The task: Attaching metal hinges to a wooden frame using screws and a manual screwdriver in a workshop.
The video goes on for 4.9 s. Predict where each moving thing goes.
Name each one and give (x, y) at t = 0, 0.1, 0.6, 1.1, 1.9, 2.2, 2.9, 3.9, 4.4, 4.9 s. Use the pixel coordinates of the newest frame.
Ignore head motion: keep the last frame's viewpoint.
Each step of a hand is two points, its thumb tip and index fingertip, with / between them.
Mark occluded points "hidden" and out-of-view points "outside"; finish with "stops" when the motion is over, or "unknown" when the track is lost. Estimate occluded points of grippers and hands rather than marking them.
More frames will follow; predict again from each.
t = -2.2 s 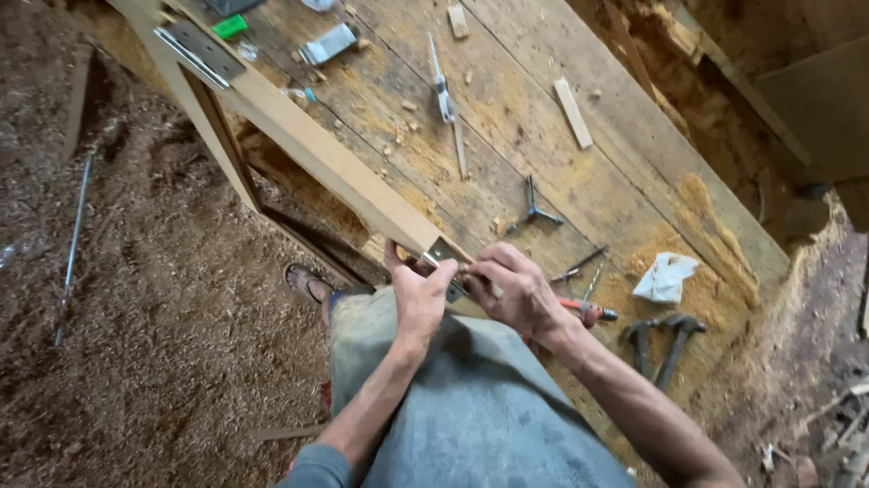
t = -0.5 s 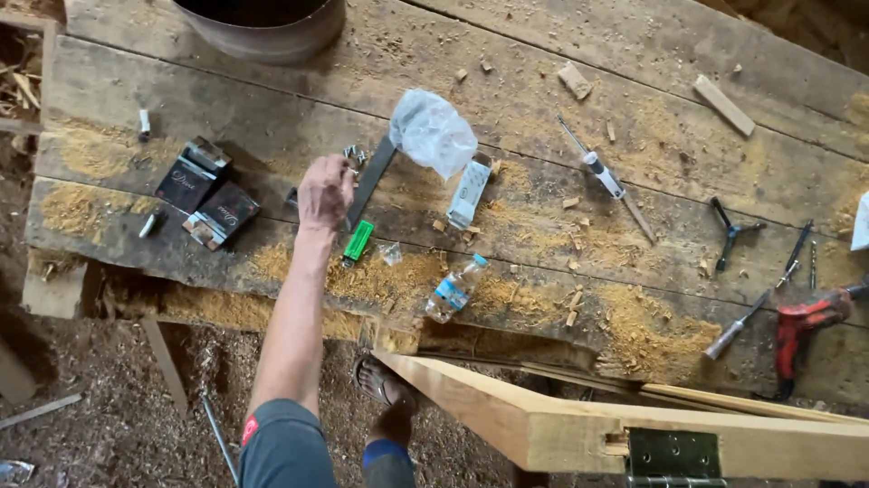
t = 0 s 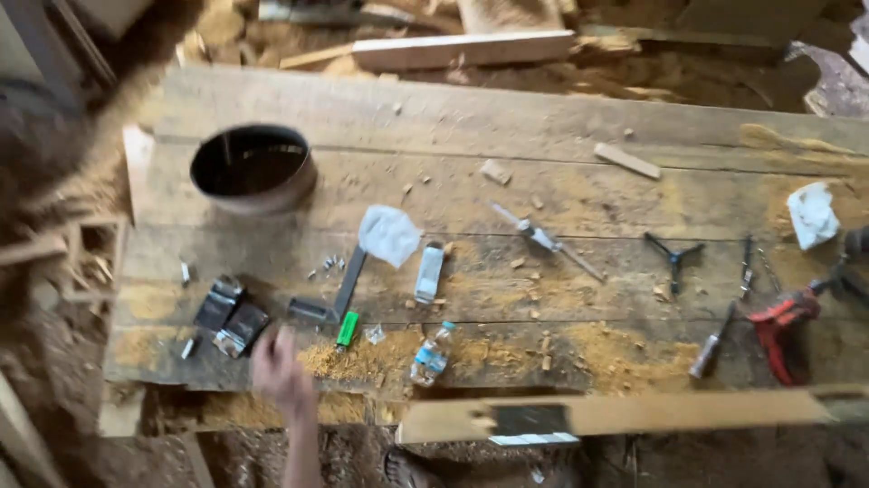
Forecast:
metal butt hinge: (841, 414) (841, 414) (841, 414) (841, 414) (868, 424) outside outside outside outside outside
small silver screw: hidden hidden outside outside outside outside hidden (865, 419) (854, 417) (866, 423)
left hand: (282, 334)/(276, 325) (299, 437)/(317, 449) outside outside outside outside outside outside outside outside

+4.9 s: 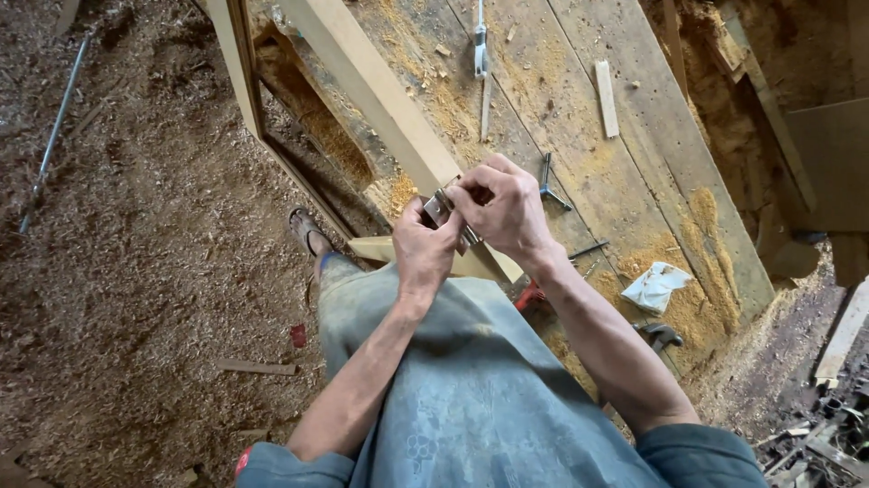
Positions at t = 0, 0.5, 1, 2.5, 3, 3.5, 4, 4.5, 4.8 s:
metal butt hinge: (447, 214) (447, 213) (446, 211) (476, 209) (458, 212) (460, 211) (453, 212) stops
small silver screw: hidden hidden hidden (477, 284) (499, 221) (507, 211) (492, 220) (482, 217) (477, 216)
left hand: (469, 202)/(452, 224) (466, 199)/(449, 223) (467, 199)/(447, 223) (475, 290)/(456, 226) (482, 216)/(397, 179) (473, 204)/(405, 174) (465, 211)/(408, 170) stops
right hand: (454, 192)/(458, 188) (459, 195)/(455, 189) (459, 198)/(460, 187) (483, 294)/(483, 280) (504, 229)/(503, 222) (506, 216)/(511, 204) (499, 225)/(500, 215) (488, 224)/(486, 215) (486, 222)/(483, 217)

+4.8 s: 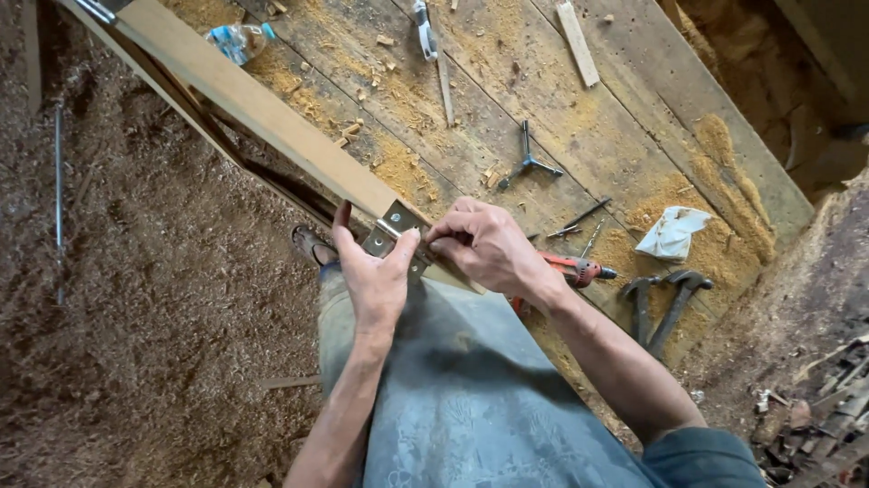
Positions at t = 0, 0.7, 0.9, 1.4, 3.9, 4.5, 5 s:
chisel with dark handle: (517, 237) (517, 237) (517, 237) (517, 237) (517, 237) (510, 241) (591, 258)
right hand: (435, 244)/(430, 240) (426, 244)/(429, 242) (427, 243)/(432, 242) (430, 243)/(428, 243) (519, 246)/(518, 249) (505, 246)/(503, 246) (638, 293)/(603, 242)

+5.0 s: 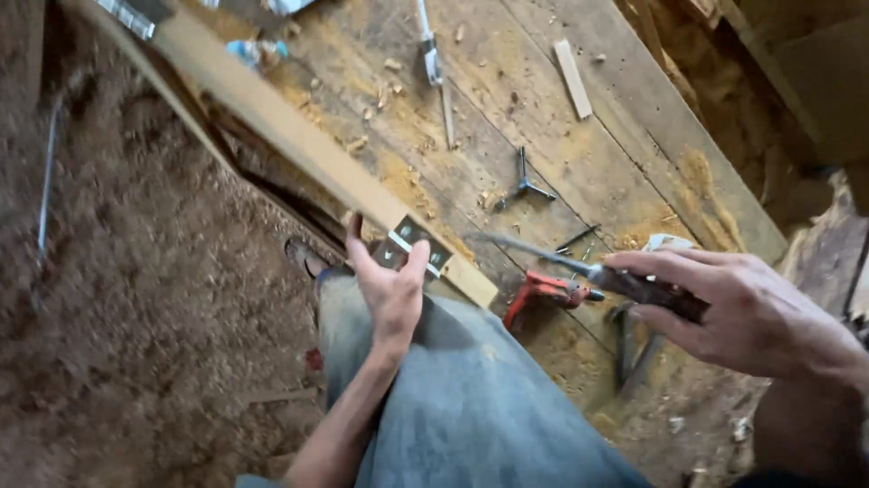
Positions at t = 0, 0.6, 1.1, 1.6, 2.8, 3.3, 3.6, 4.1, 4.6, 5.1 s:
white and black handled screwdriver: (429, 49) (429, 49) (429, 49) (436, 45) (482, 220) (466, 224) (453, 225) (450, 215) (429, 218) (437, 223)
chisel with dark handle: (597, 275) (507, 200) (477, 186) (456, 193) stops
metal butt hinge: (411, 251) (419, 254) (411, 265) (427, 261) (404, 253) stops
left hand: (422, 245)/(359, 214) (430, 247)/(364, 217) (423, 254)/(352, 230) (440, 251)/(369, 233) (413, 241)/(389, 241) stops
right hand: (638, 311)/(606, 262) (506, 225)/(505, 219) (478, 184)/(476, 184) (443, 64)/(440, 53) (521, 234)/(487, 207) (508, 235)/(470, 207) (476, 252)/(455, 215) (467, 239)/(467, 189) (467, 231)/(437, 189) (450, 245)/(454, 202)

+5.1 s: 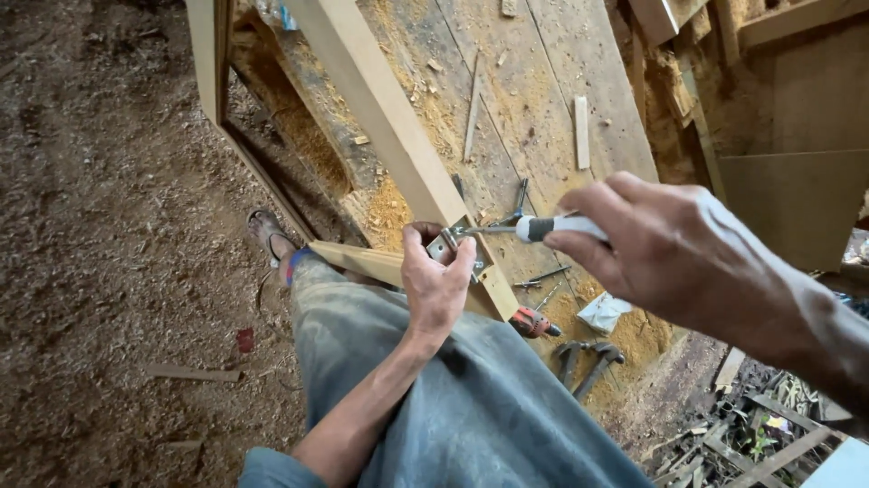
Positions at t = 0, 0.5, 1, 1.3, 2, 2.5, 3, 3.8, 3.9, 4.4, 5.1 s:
white and black handled screwdriver: (535, 229) (528, 228) (527, 230) (533, 232) (530, 236) (533, 241) (539, 236) (524, 243) (532, 243) stops
left hand: (468, 241)/(443, 238) (468, 240)/(446, 238) (468, 241)/(446, 238) (469, 240)/(446, 239) (469, 241)/(445, 240) (471, 241)/(425, 221) (470, 242)/(421, 216) stops
right hand: (557, 252)/(565, 214) (572, 253)/(568, 214) (560, 242)/(563, 214) (576, 259)/(569, 226) (574, 265)/(557, 216) (563, 250)/(564, 232) (573, 253)/(576, 223) (558, 271)/(546, 238) (558, 261)/(554, 247) (563, 268)/(552, 237) (556, 252)/(554, 247)

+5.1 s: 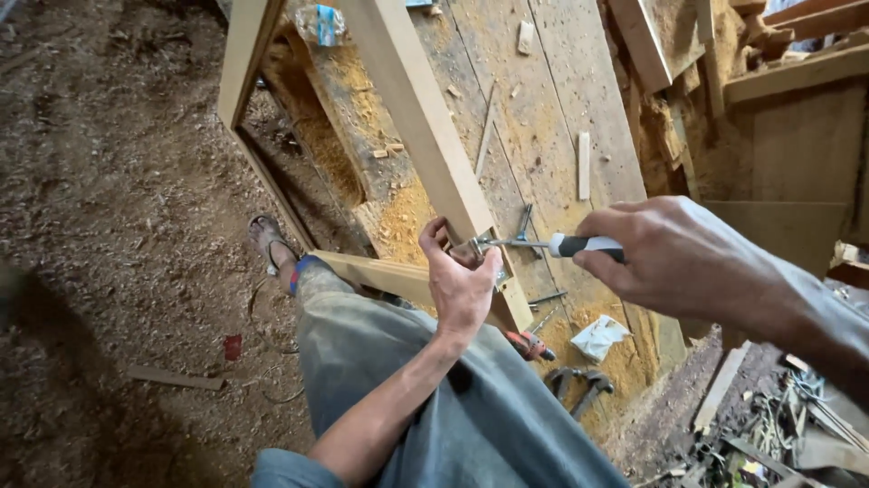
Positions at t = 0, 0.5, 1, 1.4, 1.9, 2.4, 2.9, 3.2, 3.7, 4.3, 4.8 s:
white and black handled screwdriver: (568, 245) (633, 262) (602, 295) (598, 294) (596, 294) (583, 288) (580, 283) (579, 291) (583, 285) (579, 283) (589, 278)
left hand: (493, 250)/(445, 221) (496, 251)/(435, 214) (498, 251)/(436, 208) (497, 253)/(437, 207) (498, 253)/(436, 207) stops
right hand: (583, 259)/(579, 255) (650, 296)/(641, 248) (627, 324)/(614, 288) (624, 326)/(609, 285) (619, 325)/(607, 286) (610, 327)/(613, 262) (612, 314)/(610, 275) (614, 323)/(598, 282) (610, 306)/(613, 273) (615, 307)/(611, 277) (622, 278)/(615, 281)

